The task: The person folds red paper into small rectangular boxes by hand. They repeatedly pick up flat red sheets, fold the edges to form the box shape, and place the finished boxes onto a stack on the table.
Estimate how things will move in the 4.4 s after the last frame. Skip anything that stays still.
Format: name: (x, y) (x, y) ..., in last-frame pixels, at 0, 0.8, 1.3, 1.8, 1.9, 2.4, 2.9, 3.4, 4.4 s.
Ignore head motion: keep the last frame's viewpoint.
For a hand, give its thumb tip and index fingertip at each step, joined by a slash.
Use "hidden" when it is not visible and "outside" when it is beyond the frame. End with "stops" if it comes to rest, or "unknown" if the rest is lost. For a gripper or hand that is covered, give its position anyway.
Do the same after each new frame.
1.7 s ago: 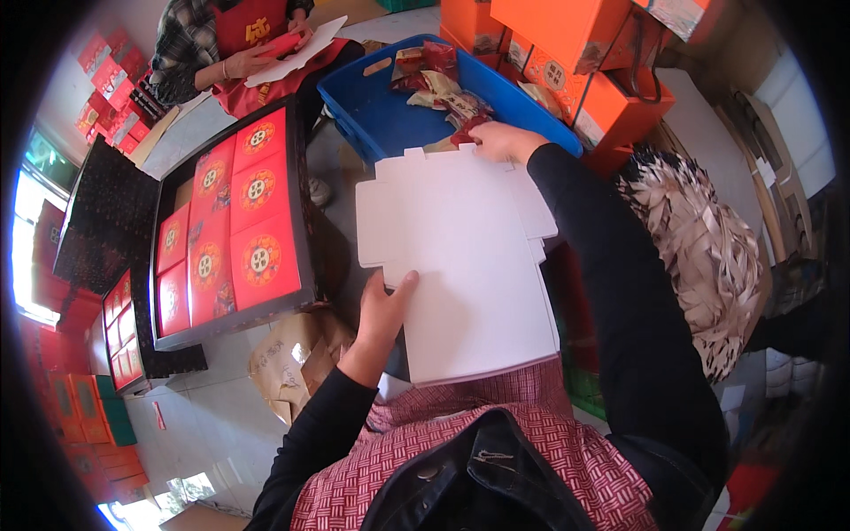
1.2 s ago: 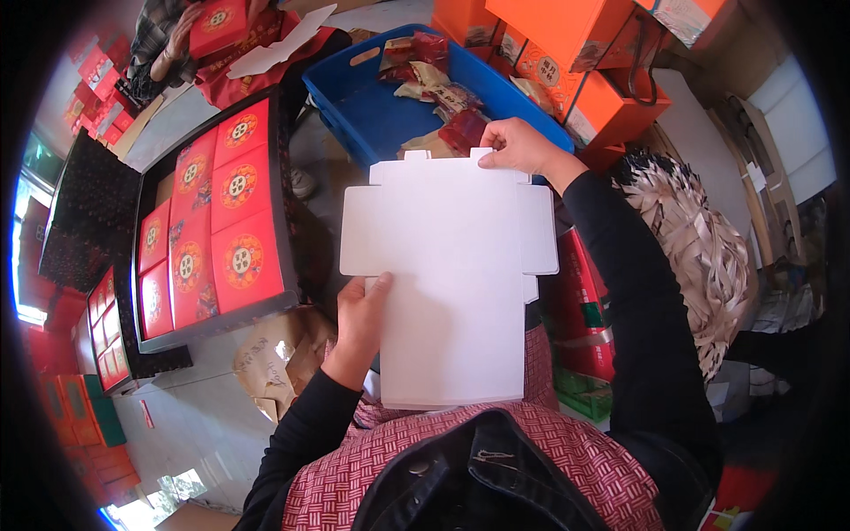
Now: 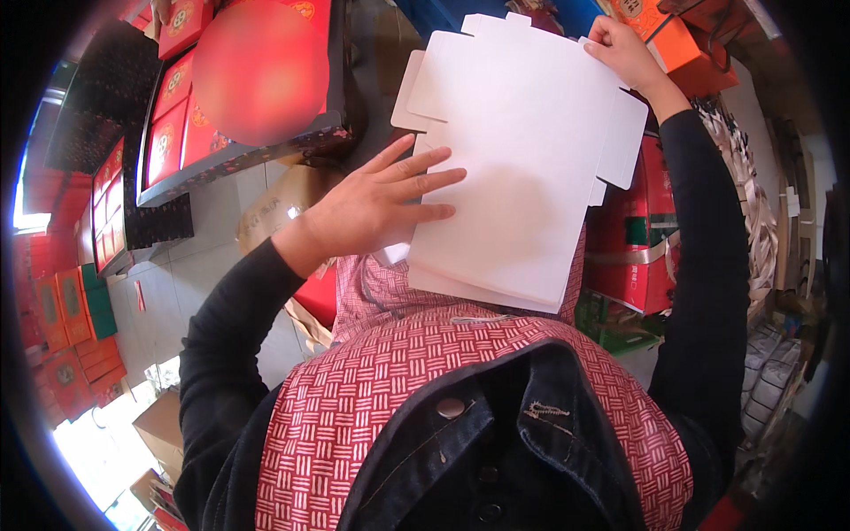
stack of flat white box blanks: (502, 173) (532, 125) (502, 125) stops
red paper box sheet: (511, 159) (574, 201) (507, 256) (499, 240) (498, 242) (489, 248) (487, 246) (515, 217) (521, 254)
left hand: (406, 235)/(451, 213) (492, 189)/(481, 167) (457, 217)/(463, 219) (454, 226)/(460, 218) (452, 229)/(458, 219) (448, 231)/(454, 220) (451, 222)/(455, 214) (462, 155)/(464, 153) (479, 220)/(471, 201)
right hand: (585, 43)/(596, 45) (582, 75)/(587, 68) (525, 187)/(500, 196) (481, 203)/(448, 182) (480, 202)/(446, 183) (471, 201)/(439, 185) (466, 190)/(446, 183) (524, 145)/(505, 146) (507, 188)/(487, 191)

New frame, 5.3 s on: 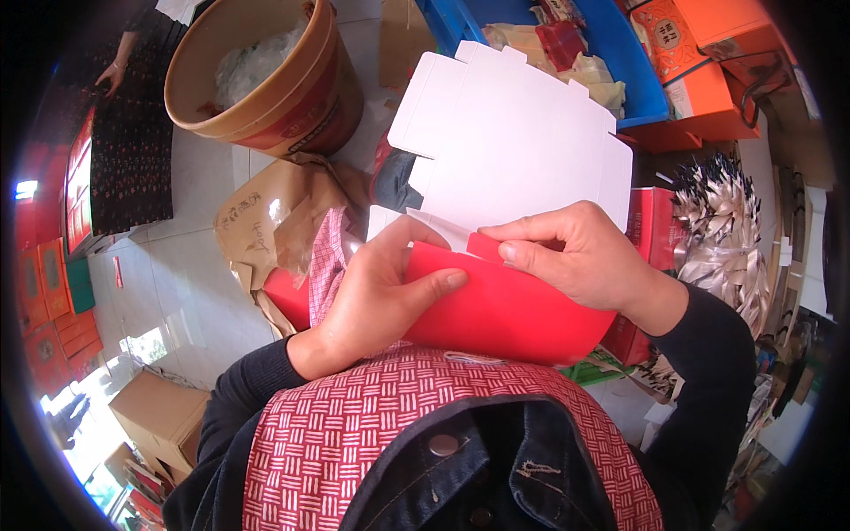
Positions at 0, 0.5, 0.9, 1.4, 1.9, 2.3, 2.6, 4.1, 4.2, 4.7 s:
red paper box sheet: (505, 305) (502, 305) (493, 305) (478, 304) (470, 305) (471, 304) (472, 305) (552, 174) (548, 175) (534, 171)
left hand: (453, 277)/(439, 252) (458, 280)/(443, 247) (461, 281)/(459, 262) (444, 265)/(448, 256) (435, 259)/(448, 250) (436, 261)/(452, 257) (437, 257)/(447, 262) (553, 252)/(556, 227) (551, 238)/(553, 205) (548, 239)/(547, 190)
right hand: (507, 247)/(488, 235) (503, 246)/(487, 236) (504, 256)/(491, 241) (500, 268)/(479, 245) (498, 264)/(469, 235) (506, 267)/(478, 248) (505, 265)/(478, 250) (562, 257)/(584, 213) (572, 271)/(594, 216) (582, 211)/(577, 178)

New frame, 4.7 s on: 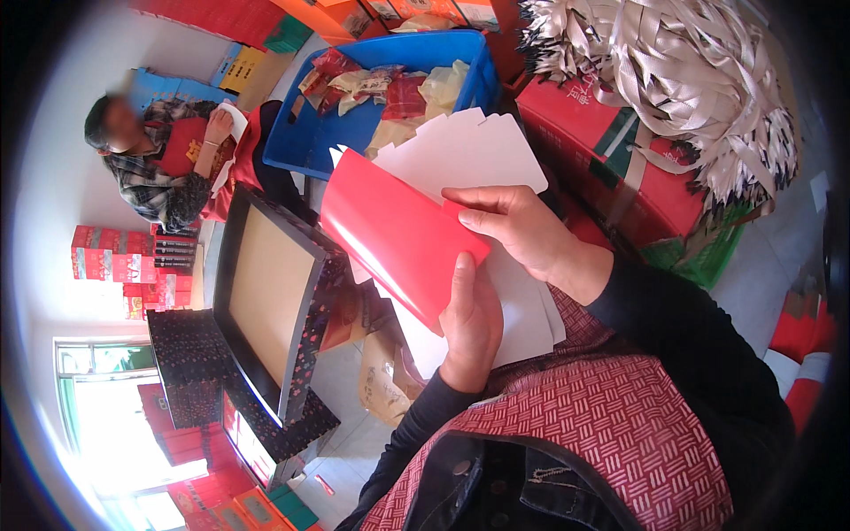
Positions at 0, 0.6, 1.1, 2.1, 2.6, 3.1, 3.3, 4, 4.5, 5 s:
red paper box sheet: (401, 236) (399, 239) (403, 251) (403, 252) (400, 252) (404, 255) (432, 241) (444, 273) (459, 283) (457, 276)
left hand: (461, 256)/(441, 225) (467, 254)/(445, 226) (469, 260)/(462, 233) (467, 263)/(471, 246) (464, 267)/(472, 237) (474, 276)/(473, 238) (490, 283)/(499, 253) (431, 307)/(355, 287) (414, 265)/(356, 238) (370, 250)/(382, 227)
right hand: (460, 212)/(444, 194) (461, 214)/(447, 195) (473, 221)/(455, 207) (474, 220)/(460, 213) (475, 225)/(459, 213) (469, 239)/(457, 227) (445, 237)/(444, 208) (478, 274)/(464, 244) (468, 243)/(449, 179) (445, 184)/(441, 190)

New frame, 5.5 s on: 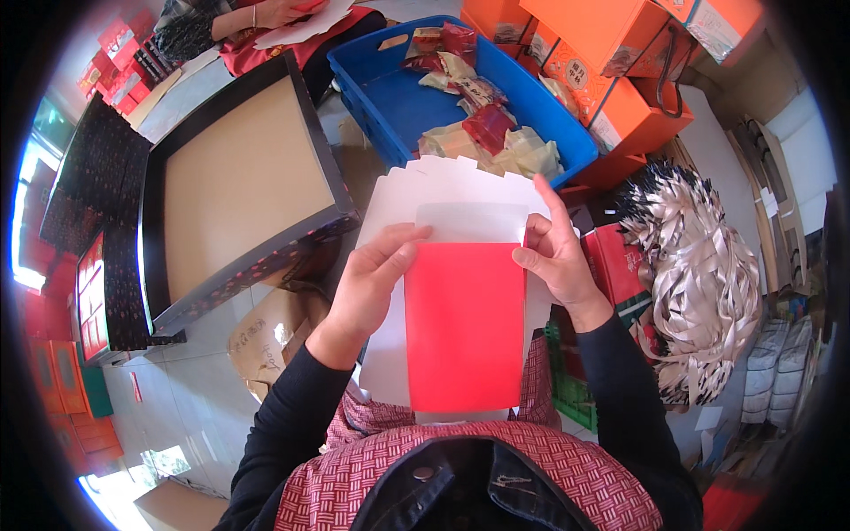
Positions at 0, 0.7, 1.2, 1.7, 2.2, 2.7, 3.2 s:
red paper box sheet: (465, 324) (471, 324) (484, 329) stops
left hand: (407, 244)/(427, 237) (419, 248)/(437, 237) (438, 255)/(446, 238) (442, 260)/(422, 223) (449, 263)/(433, 223) (439, 265)/(438, 244) (436, 260)/(440, 244)
right hand: (516, 247)/(520, 189) (521, 243)/(529, 231) (471, 218)/(463, 233) (471, 244)/(449, 227) (486, 233)/(457, 223) (534, 186)/(519, 178) (528, 240)/(527, 237)

